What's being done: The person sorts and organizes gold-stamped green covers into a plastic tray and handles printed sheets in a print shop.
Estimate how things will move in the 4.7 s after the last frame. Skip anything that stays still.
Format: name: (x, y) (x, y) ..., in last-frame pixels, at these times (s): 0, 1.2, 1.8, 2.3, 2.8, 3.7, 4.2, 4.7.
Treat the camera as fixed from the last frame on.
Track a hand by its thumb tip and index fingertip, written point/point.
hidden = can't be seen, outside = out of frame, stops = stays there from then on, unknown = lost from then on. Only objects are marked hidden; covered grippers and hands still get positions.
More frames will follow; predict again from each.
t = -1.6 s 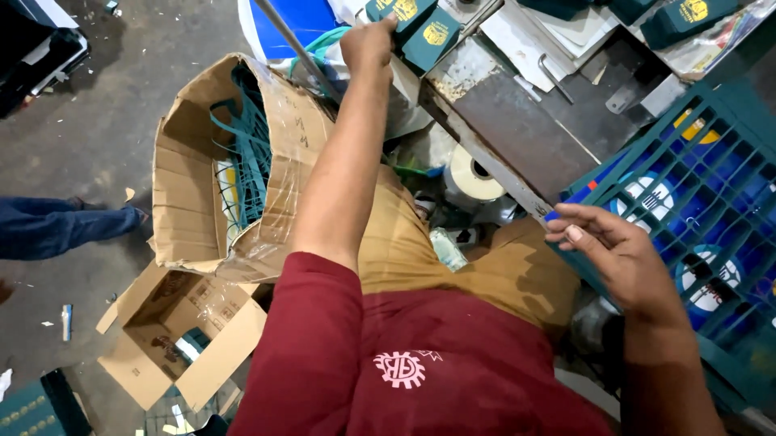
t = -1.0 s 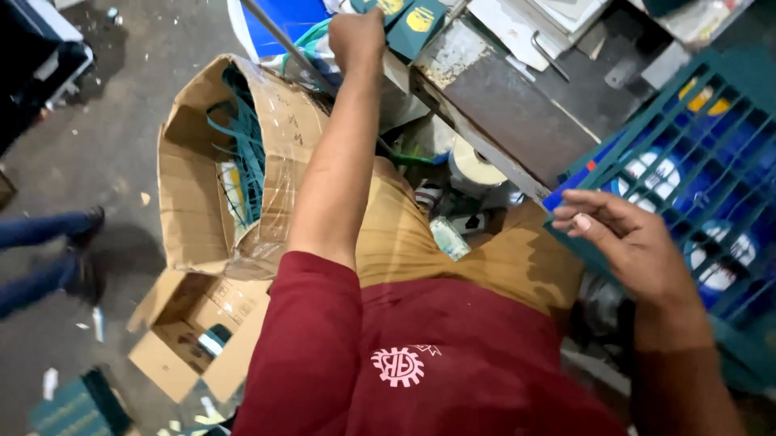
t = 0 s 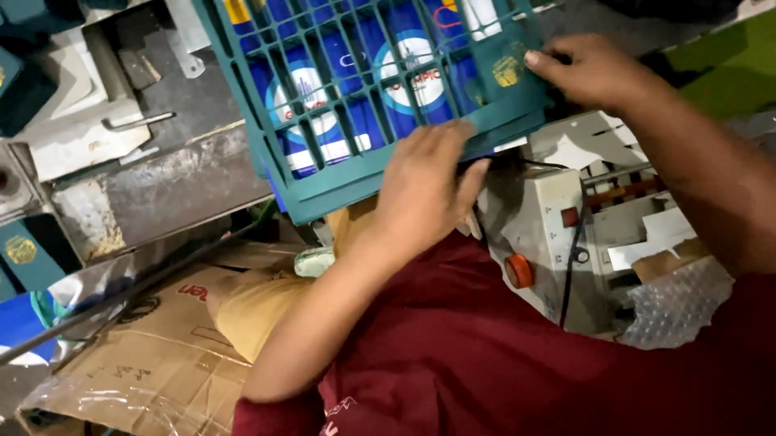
stack of green die-cut lattice sheets: (370, 55) (370, 55) (360, 70) (359, 79) (362, 81) (364, 69) (385, 51) (403, 35)
bunch of small gold-stamped green cards: (504, 70) (504, 70) (497, 86) (495, 86) (492, 88) (510, 80) hidden hidden
left hand: (477, 164)/(463, 128) (513, 144)/(508, 100) (479, 91)/(471, 80) (467, 76)/(468, 79) (475, 77)/(473, 78) (495, 66)/(473, 72) unknown
right hand: (529, 69)/(548, 72) (528, 96)/(537, 79) (506, 92)/(505, 87) (498, 94)/(495, 91) (493, 98)/(494, 89) (504, 105)/(511, 89) unknown

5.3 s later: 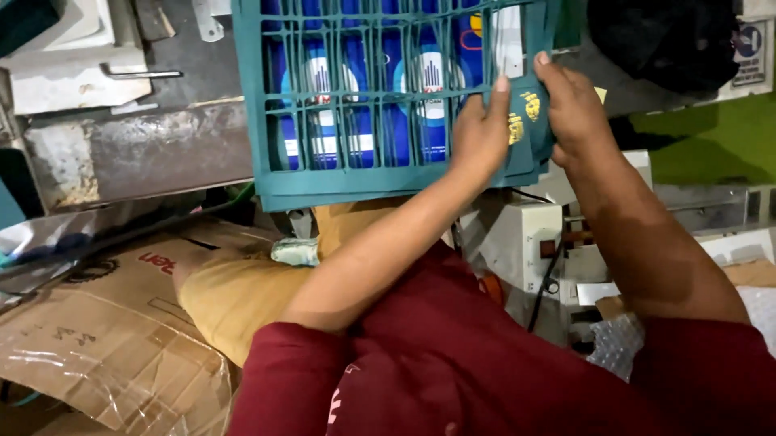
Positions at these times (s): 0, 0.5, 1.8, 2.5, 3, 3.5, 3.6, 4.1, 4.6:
stack of green die-cut lattice sheets: (394, 61) (386, 62) (379, 76) stops
bunch of small gold-stamped green cards: (521, 124) (516, 131) (512, 145) (497, 142) (490, 143) (495, 142) (499, 137) (520, 126) (524, 134)
left hand: (504, 79)/(499, 96) (510, 91)/(506, 96) (524, 114)/(513, 127) (509, 104)/(518, 101) (502, 104)/(512, 110) (505, 96)/(518, 95) (507, 96)/(517, 92) (492, 83)/(516, 113) (474, 77)/(522, 85)
right hand: (547, 56)/(524, 71) (541, 83)/(530, 77) (537, 51)/(526, 76) (530, 54)/(520, 74) (519, 52)/(512, 73) (542, 85)/(521, 84) (514, 127)/(518, 101) (519, 120)/(518, 102) (526, 127)/(508, 108)

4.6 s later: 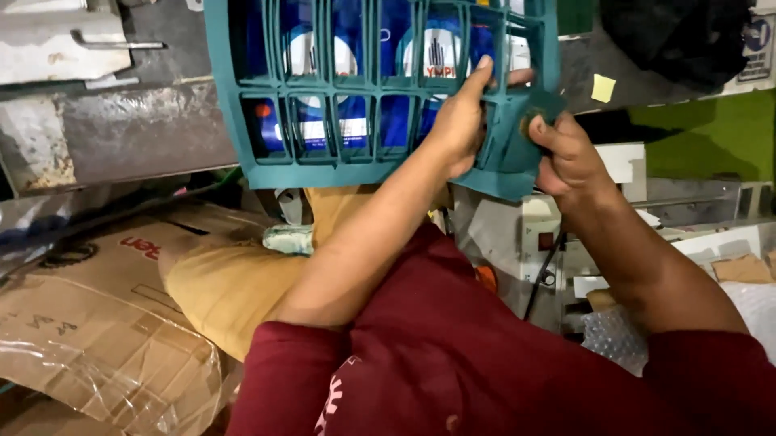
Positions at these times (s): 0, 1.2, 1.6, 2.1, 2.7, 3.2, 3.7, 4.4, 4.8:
stack of green die-cut lattice sheets: (386, 51) (397, 52) (391, 48) (394, 42) (383, 49) (392, 45) (391, 50) (388, 44) (397, 41)
bunch of small gold-stamped green cards: (531, 124) (542, 107) (552, 93) (559, 84) (541, 102) (550, 89) (541, 107) (529, 109) (533, 109)
left hand: (483, 58)/(531, 71) (502, 53)/(542, 82) (507, 55)/(540, 94) (510, 124)/(499, 117) (493, 116)/(484, 114) (500, 111)/(492, 103) (494, 111)/(486, 102) (527, 130)/(491, 97) (513, 135)/(498, 97)
right hand: (535, 116)/(515, 95) (550, 101)/(514, 85) (551, 91)/(534, 91) (562, 76)/(538, 82) (554, 73)/(510, 72) (554, 82)/(536, 88) (563, 86)/(526, 88) (524, 126)/(522, 115) (524, 130)/(509, 105)

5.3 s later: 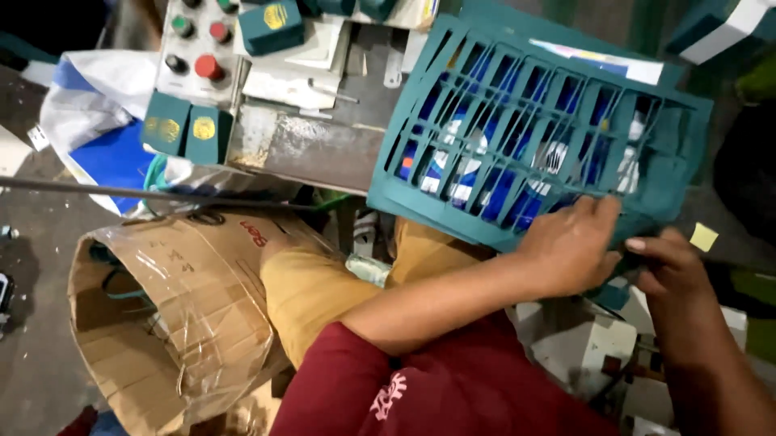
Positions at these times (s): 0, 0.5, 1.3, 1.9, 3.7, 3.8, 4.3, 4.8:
stack of green die-cut lattice sheets: (540, 143) (536, 158) (565, 152) (573, 134) (189, 302) (194, 330) (210, 320) (214, 316)
bunch of small gold-stamped green cards: (630, 230) (637, 232) (399, 237) (391, 267) (315, 353) (313, 351) (306, 348) (317, 333)
left hand: (612, 255)/(604, 214) (612, 260)/(628, 209) (391, 237)/(383, 222) (378, 265)/(372, 249) (323, 358)/(292, 342) (320, 357)/(288, 342) (314, 353)/(281, 340) (332, 340)/(299, 323)
right hand: (640, 249)/(626, 233) (669, 203)/(626, 194) (655, 201)/(647, 205) (707, 148)/(695, 154) (228, 228)/(228, 206) (236, 263)/(236, 240) (307, 322)/(310, 290) (320, 303)/(310, 294)

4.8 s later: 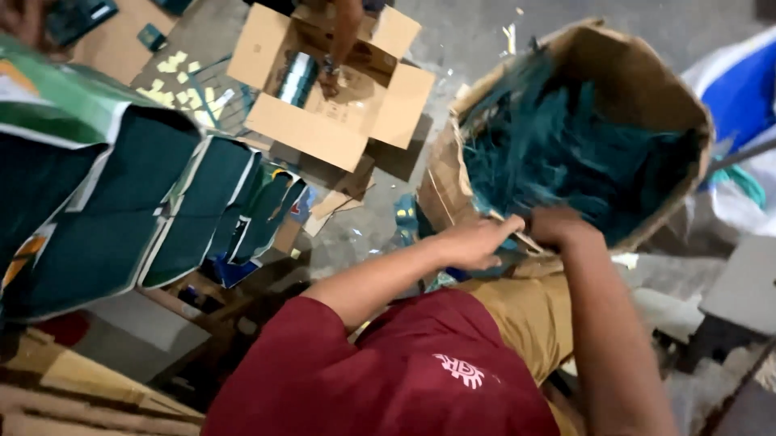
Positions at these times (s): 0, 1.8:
stack of green die-cut lattice sheets: (558, 145) (529, 108)
bunch of small gold-stamped green cards: (507, 246) (558, 351)
left hand: (498, 262)/(518, 225) (556, 337)/(591, 339)

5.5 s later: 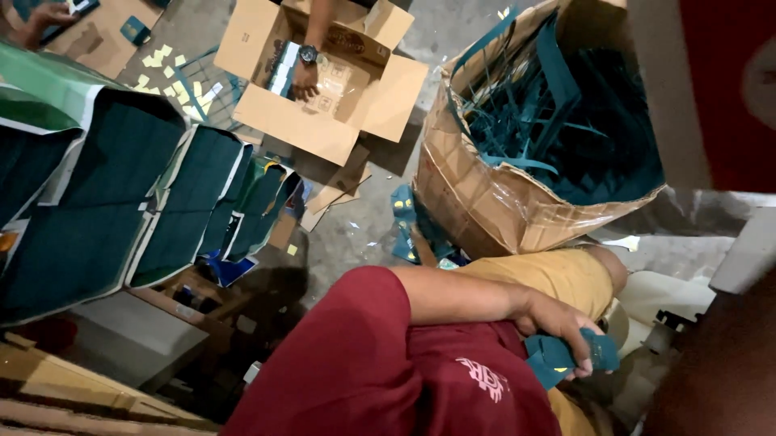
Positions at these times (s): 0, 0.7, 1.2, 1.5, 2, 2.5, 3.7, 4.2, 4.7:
bunch of small gold-stamped green cards: (570, 356) (542, 368) (542, 368) (556, 366) (577, 342) (584, 335) (582, 340) (583, 338) (571, 310)
blue and red Olympic printed sheet: (709, 91) (515, 149) (535, 145) (615, 139) stops
left hand: (585, 367)/(606, 370) (573, 378)/(579, 385) (568, 375)/(582, 367) (576, 374)/(591, 373) (596, 344)/(600, 345) (606, 335)/(612, 323) (597, 351)/(626, 319) (595, 352)/(621, 326) (588, 318)/(615, 270)
right hand: (724, 120)/outside (544, 209)/(545, 205) (564, 184)/(567, 180) (598, 253)/(614, 235) (570, 359)/(619, 339) (583, 366)/(586, 364) (539, 350)/(638, 322) (537, 341)/(643, 321) (542, 327)/(626, 289)

